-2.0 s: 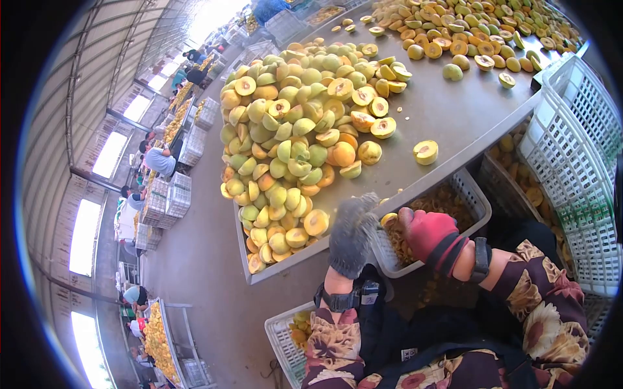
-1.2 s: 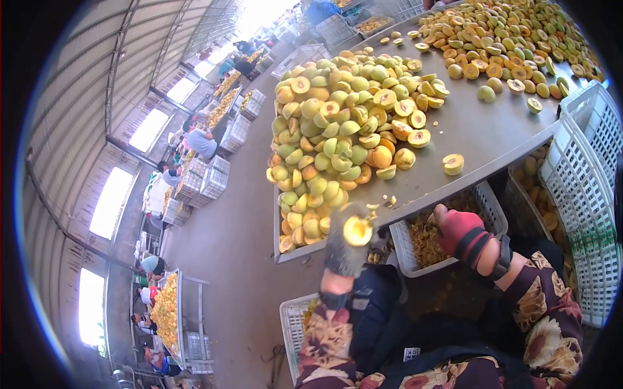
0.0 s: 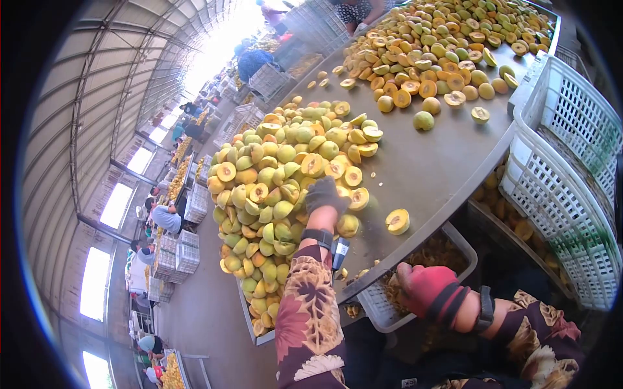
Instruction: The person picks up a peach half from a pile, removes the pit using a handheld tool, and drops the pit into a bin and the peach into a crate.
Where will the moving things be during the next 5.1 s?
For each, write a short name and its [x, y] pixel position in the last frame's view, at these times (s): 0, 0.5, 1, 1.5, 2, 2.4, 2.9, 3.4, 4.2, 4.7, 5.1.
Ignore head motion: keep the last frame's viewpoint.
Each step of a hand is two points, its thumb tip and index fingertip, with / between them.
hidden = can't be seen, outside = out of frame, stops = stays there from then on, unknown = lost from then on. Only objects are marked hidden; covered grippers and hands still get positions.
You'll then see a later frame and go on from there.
metal pitting tool: [395, 279] [389, 257] [373, 284] [386, 266] [388, 288] [402, 276] [400, 270] [412, 286] [403, 278] [402, 274] [410, 272]
orange peach half with reddish centre: [340, 193] [363, 268] [360, 300] [354, 291] [366, 284] [383, 273] stops
left hand: [348, 200]/[331, 181] [377, 281]/[343, 249] [354, 307]/[352, 285] [367, 300]/[359, 280] [351, 277]/[361, 267] [369, 266]/[375, 256] stops
right hand: [406, 290]/[410, 276] [380, 273]/[384, 278] [376, 304]/[378, 308] [382, 283]/[380, 282] [393, 303]/[400, 286] [407, 291]/[414, 276] [407, 287]/[416, 273] [420, 294]/[424, 282] [413, 292]/[415, 276] [421, 289]/[421, 276] [417, 290]/[423, 273]

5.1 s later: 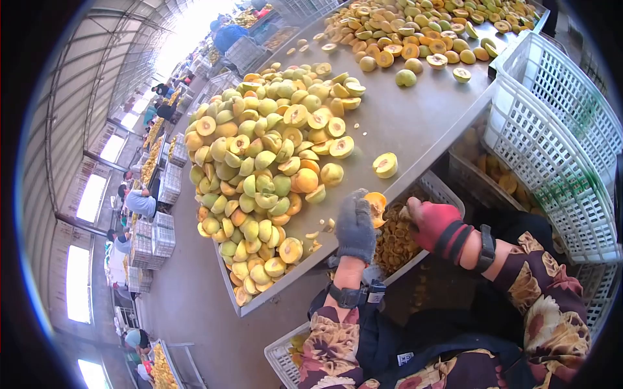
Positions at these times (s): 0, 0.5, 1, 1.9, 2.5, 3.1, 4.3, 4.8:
metal pitting tool: [404, 212] [394, 206] [382, 222] [377, 236] [377, 246] [375, 252] [373, 252] [379, 247]
orange peach half with reddish centre: [374, 208] [356, 210] [359, 219] [367, 226] [365, 232] [368, 237] [363, 235] [371, 233]
left hand: [363, 202]/[363, 192] [334, 205]/[352, 197] [363, 222]/[356, 204] [360, 217]/[366, 207] [330, 213]/[368, 214] [362, 221]/[370, 221] [330, 208]/[370, 219] [356, 220]/[368, 215]
right hand: [413, 230]/[418, 213] [390, 226]/[390, 215] [386, 241]/[391, 218] [383, 255]/[388, 237] [378, 266]/[381, 257] [376, 269]/[382, 278] [380, 258]/[393, 266] [389, 255]/[387, 266]

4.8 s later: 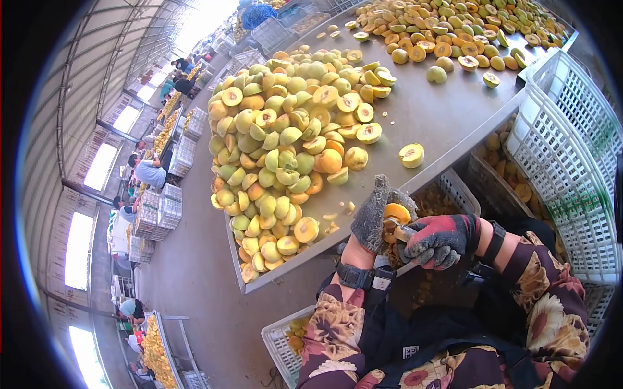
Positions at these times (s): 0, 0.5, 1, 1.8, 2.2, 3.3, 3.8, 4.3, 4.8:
metal pitting tool: [403, 232] [411, 227] [421, 213] [423, 205] [414, 197] [407, 204] [411, 216] [405, 211] [403, 207]
orange peach half with reddish centre: [395, 218] [391, 201] [391, 196] [400, 193] [393, 193] [390, 193] [382, 198] stops
left hand: [383, 203]/[394, 200] [383, 186]/[388, 182] [389, 194]/[384, 176] [395, 197]/[392, 176] [387, 194]/[388, 175] [392, 194]/[387, 176] [377, 194]/[371, 181] stops
right hand: [412, 241]/[408, 252] [420, 246]/[420, 231] [428, 231]/[434, 209] [438, 220]/[439, 206] [431, 215]/[433, 202] [425, 216]/[425, 206] [427, 227]/[426, 216] [424, 225]/[424, 216] [420, 217]/[420, 210]

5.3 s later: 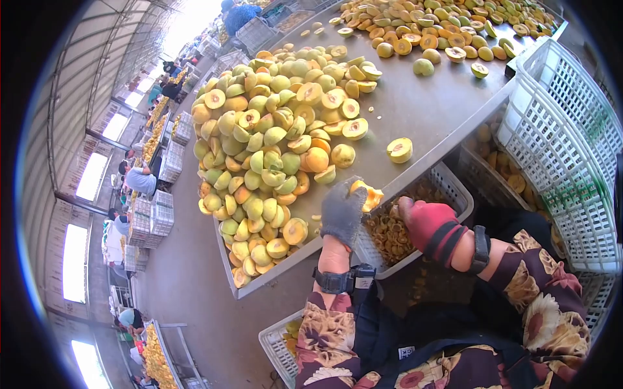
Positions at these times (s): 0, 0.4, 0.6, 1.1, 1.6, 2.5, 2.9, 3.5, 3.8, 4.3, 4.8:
metal pitting tool: [395, 211] [413, 222] [410, 220] [397, 224] [398, 208] [362, 265] [383, 217] [381, 247] [379, 266] [379, 268] [367, 268]
orange peach half with reddish centre: [367, 195] [362, 195] [334, 215] hidden hidden hidden hidden hidden hidden hidden hidden
large orange peach half: [314, 159] [314, 159] [314, 159] [314, 159] [318, 148] [324, 263] [343, 277] [358, 266] [370, 264] [354, 267] [354, 269]
left hand: [360, 190]/[358, 182] [354, 192]/[355, 182] [326, 223]/[318, 207] [280, 287]/[274, 279] [336, 161]/[317, 144] [298, 264]/[320, 250] [333, 263]/[340, 260] [348, 270]/[352, 252] [353, 259]/[364, 242] [331, 261]/[353, 244] [349, 266]/[352, 251]
right hand: [412, 219]/[411, 209] [421, 231]/[423, 221] [424, 229]/[424, 220] [409, 236]/[410, 223] [410, 223]/[415, 206] [365, 281]/[366, 254] [386, 235]/[379, 219] [385, 258]/[381, 247] [379, 280]/[376, 264] [379, 288]/[385, 260] [379, 289]/[385, 271]

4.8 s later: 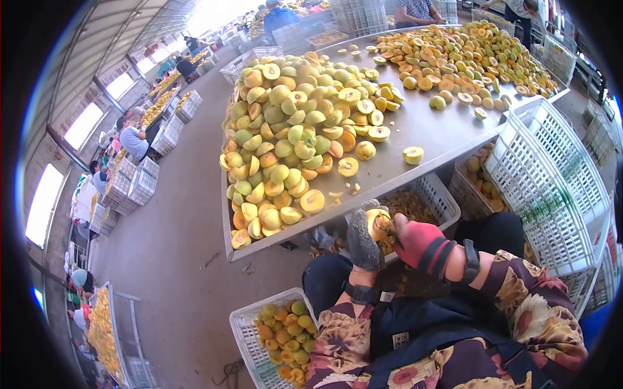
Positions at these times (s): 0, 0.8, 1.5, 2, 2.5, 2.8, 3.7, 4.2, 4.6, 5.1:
metal pitting tool: [387, 225] [386, 240] [389, 227] [384, 232] [391, 233] [392, 235] [391, 240] [394, 241] [393, 245] [399, 244]
large orange peach half: [378, 224] [376, 232] [373, 225] [372, 225] [376, 228] [379, 231] [380, 231] [382, 231] [387, 232] [398, 229]
left hand: [376, 218]/[378, 208] [348, 211]/[380, 213] [355, 212]/[375, 208] [367, 216]/[373, 208] [362, 214]/[380, 213] [371, 217]/[384, 216] [367, 218]/[382, 216] [366, 211]/[388, 218] [377, 215]/[391, 219] [388, 215]/[397, 218]
right hand: [395, 245]/[402, 229] [387, 259]/[391, 241] [393, 242]/[391, 231] [382, 249]/[387, 254] [395, 251]/[402, 244] [397, 256]/[402, 257] [391, 262]/[397, 261] [395, 263]/[399, 261] [396, 261]/[401, 263] [403, 261]/[409, 266]

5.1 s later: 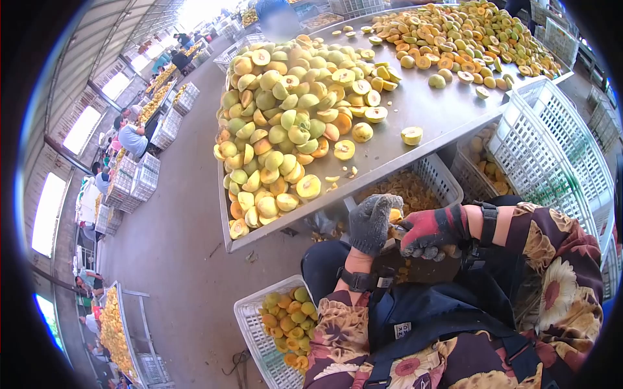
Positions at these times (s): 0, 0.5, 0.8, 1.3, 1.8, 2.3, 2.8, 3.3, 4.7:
metal pitting tool: [397, 230] [398, 229] [396, 226] [415, 189] [413, 190] [416, 181] [403, 184] [398, 181] [388, 194]
large orange peach half: [394, 216] [394, 212] [378, 206] [272, 266] hidden hidden hidden hidden hidden
yellow-green peach half: [344, 150] [344, 150] [344, 150] [344, 150] [344, 150] [359, 146] [384, 174] [386, 181] [382, 188]
left hand: [385, 200]/[395, 202] [379, 192]/[391, 195] [350, 190]/[371, 188] [282, 258]/[270, 253] [331, 170]/[321, 163] [365, 152]/[354, 142] [371, 169]/[378, 163] [365, 170]/[382, 168] [355, 166]/[380, 172]
right hand: [401, 249]/[407, 254] [401, 248]/[405, 250] [399, 243]/[399, 240] [421, 202]/[426, 188] [417, 199]/[419, 190] [418, 188]/[420, 177] [407, 195]/[411, 179] [402, 194]/[407, 178] [395, 208]/[396, 194]

